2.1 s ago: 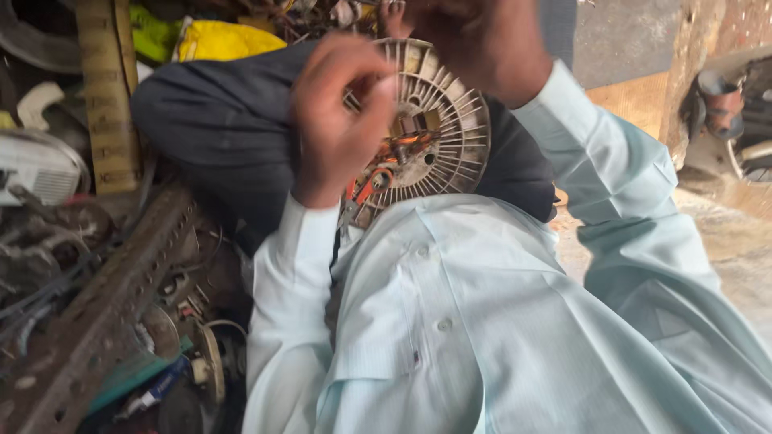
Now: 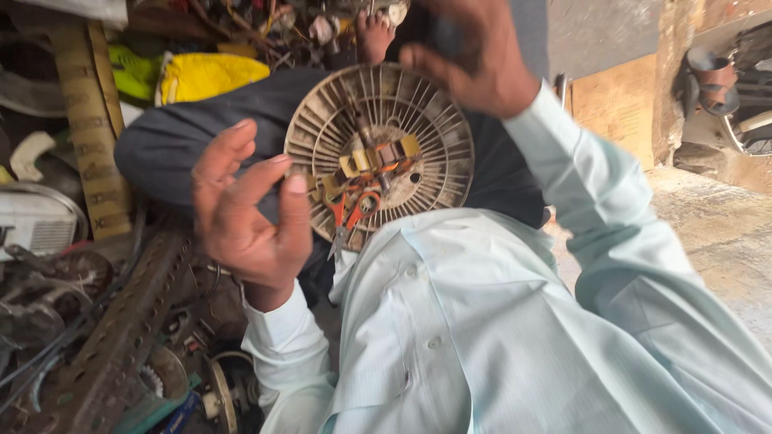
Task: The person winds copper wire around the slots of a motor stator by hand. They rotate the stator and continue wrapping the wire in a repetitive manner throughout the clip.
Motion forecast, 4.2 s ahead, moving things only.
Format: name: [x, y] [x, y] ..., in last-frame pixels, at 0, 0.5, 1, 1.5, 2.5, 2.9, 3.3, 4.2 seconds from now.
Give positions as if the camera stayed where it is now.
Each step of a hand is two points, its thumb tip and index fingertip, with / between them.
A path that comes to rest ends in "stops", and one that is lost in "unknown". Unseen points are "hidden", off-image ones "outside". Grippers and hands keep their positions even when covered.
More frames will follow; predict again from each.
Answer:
small motor armature with copper windings: [379, 157] [404, 157] [421, 147] [348, 142] [354, 153] [355, 150] [356, 155] [352, 141]
left hand: [306, 174]/[291, 161] [377, 169]/[372, 160] [398, 112]/[396, 107] [360, 167]/[358, 163] [355, 116]/[344, 112] [365, 168]/[365, 157] [348, 133]/[348, 121] [347, 141]/[342, 133]
right hand: [410, 75]/[410, 19] [405, 151]/[394, 141] [420, 63]/[404, 46] [419, 112]/[412, 104] [366, 52]/[362, 55] [383, 84]/[384, 76] [398, 201]/[401, 196] [373, 57]/[375, 51]

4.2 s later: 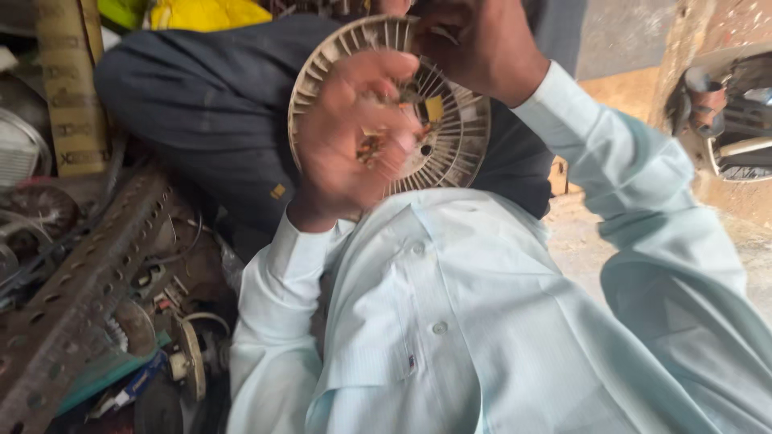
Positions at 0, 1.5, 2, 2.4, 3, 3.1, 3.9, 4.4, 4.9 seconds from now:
small motor armature with copper windings: [417, 115] [407, 129] [404, 136] [429, 125] [428, 140] [427, 132] [406, 138] [413, 133] [420, 123]
left hand: [407, 115]/[406, 106] [400, 90]/[398, 76] [410, 95]/[401, 81] [426, 139]/[429, 128] [429, 158]/[431, 149] [418, 130]/[415, 120] [407, 93]/[399, 85] [415, 86]/[406, 79] [409, 136]/[411, 132]
right hand: [431, 37]/[435, 30] [441, 165]/[439, 162] [420, 75]/[425, 72] [444, 72]/[446, 66] [448, 92]/[454, 82] [425, 55]/[434, 47] [428, 89]/[431, 71] [423, 55]/[424, 42] [432, 67]/[438, 57]

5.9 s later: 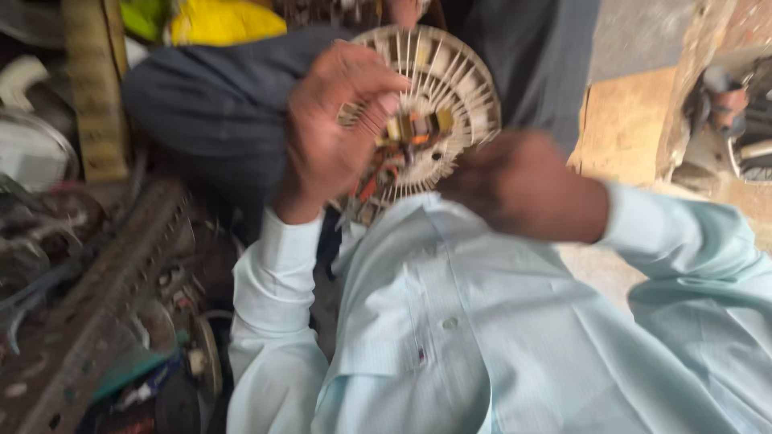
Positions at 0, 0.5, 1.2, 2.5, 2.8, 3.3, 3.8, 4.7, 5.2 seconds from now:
small motor armature with copper windings: [416, 127] [422, 136] [426, 124] [420, 125] [414, 134] [421, 126] [415, 133] [423, 149] [423, 149]
thin copper wire strand: hidden hidden hidden [444, 83] [450, 64] [460, 31] hidden hidden hidden
left hand: [410, 123]/[411, 113] [404, 136]/[402, 134] [436, 109]/[423, 102] [431, 153]/[425, 151] [415, 88]/[402, 81] [427, 159]/[427, 151] [395, 99]/[399, 88] [369, 140]/[358, 125] unknown
right hand: [465, 194]/[454, 186] [414, 78]/[412, 69] [433, 51]/[436, 39] [451, 70]/[455, 61] [428, 81]/[427, 74] [450, 113]/[456, 97] [469, 191]/[470, 191] [451, 49]/outside [454, 55]/outside

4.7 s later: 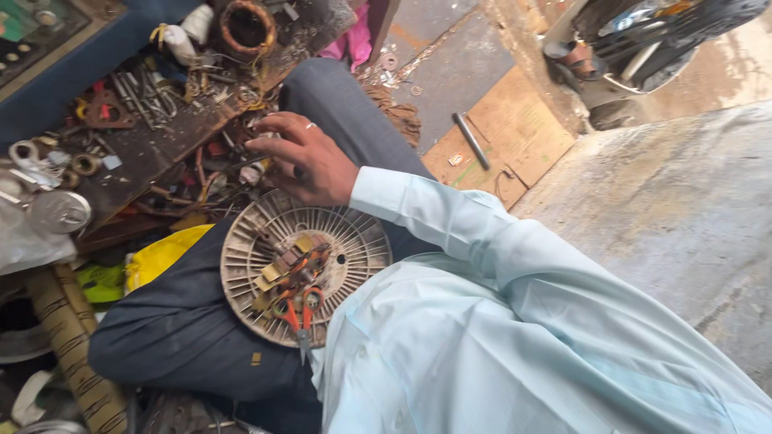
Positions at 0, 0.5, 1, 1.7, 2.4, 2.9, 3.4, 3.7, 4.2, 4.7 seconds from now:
small motor armature with copper windings: [291, 258] [291, 258] [291, 258] [283, 251] [295, 244] [282, 254] [285, 240] [298, 244] [290, 256] [283, 243]
right hand: [274, 185]/[251, 145] [282, 185]/[262, 150] [282, 180]/[267, 149] [283, 235]/[249, 234] [289, 234]/[274, 240] [302, 267]/[298, 263] [264, 193]/[263, 187] [334, 264]/[321, 268] [278, 236]/[273, 232] [262, 195]/[257, 196]

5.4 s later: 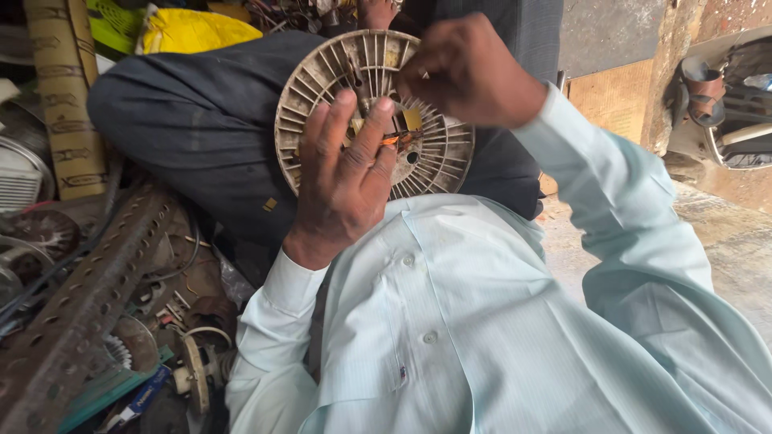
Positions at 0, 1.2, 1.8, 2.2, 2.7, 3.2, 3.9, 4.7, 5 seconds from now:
small motor armature with copper windings: [388, 125] [402, 113] [392, 125] [392, 117] [395, 128] [396, 132] [395, 134] [391, 117] [399, 120]
left hand: [398, 151]/[392, 144] [382, 120]/[379, 112] [382, 83]/[369, 76] [390, 141]/[389, 126] [377, 93]/[373, 85] [388, 85]/[383, 79] [392, 79]/[380, 72] [376, 88]/[374, 75] [404, 139]/[407, 128]
right hand: [406, 88]/[404, 83] [460, 167]/[447, 164] [387, 10]/[382, 11] [457, 154]/[450, 144] [427, 164]/[434, 156] [424, 21]/[428, 14] unknown

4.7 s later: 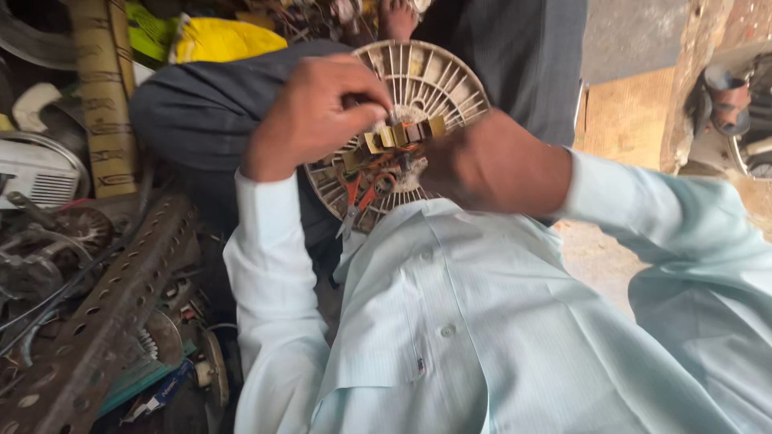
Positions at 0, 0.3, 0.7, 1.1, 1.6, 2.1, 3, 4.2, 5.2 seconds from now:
small motor armature with copper windings: [405, 135] [412, 137] [411, 147] [410, 140] [417, 141] [418, 134] [414, 137] [408, 148] [400, 154]
left hand: [392, 108]/[391, 96] [417, 154]/[421, 144] [393, 140]/[401, 130] [408, 98]/[391, 95] [418, 137]/[408, 134] [420, 160]/[433, 153] [423, 165]/[426, 157] [416, 186]/[424, 172] [221, 115]/[218, 101]
right hand: [441, 178]/[448, 168] [427, 78]/[431, 71] [463, 183]/[452, 176] [420, 75]/[419, 72] [423, 75]/[421, 69] [468, 151]/[469, 135] [478, 168]/[469, 161] [441, 134]/[436, 123] [495, 98]/[542, 36]

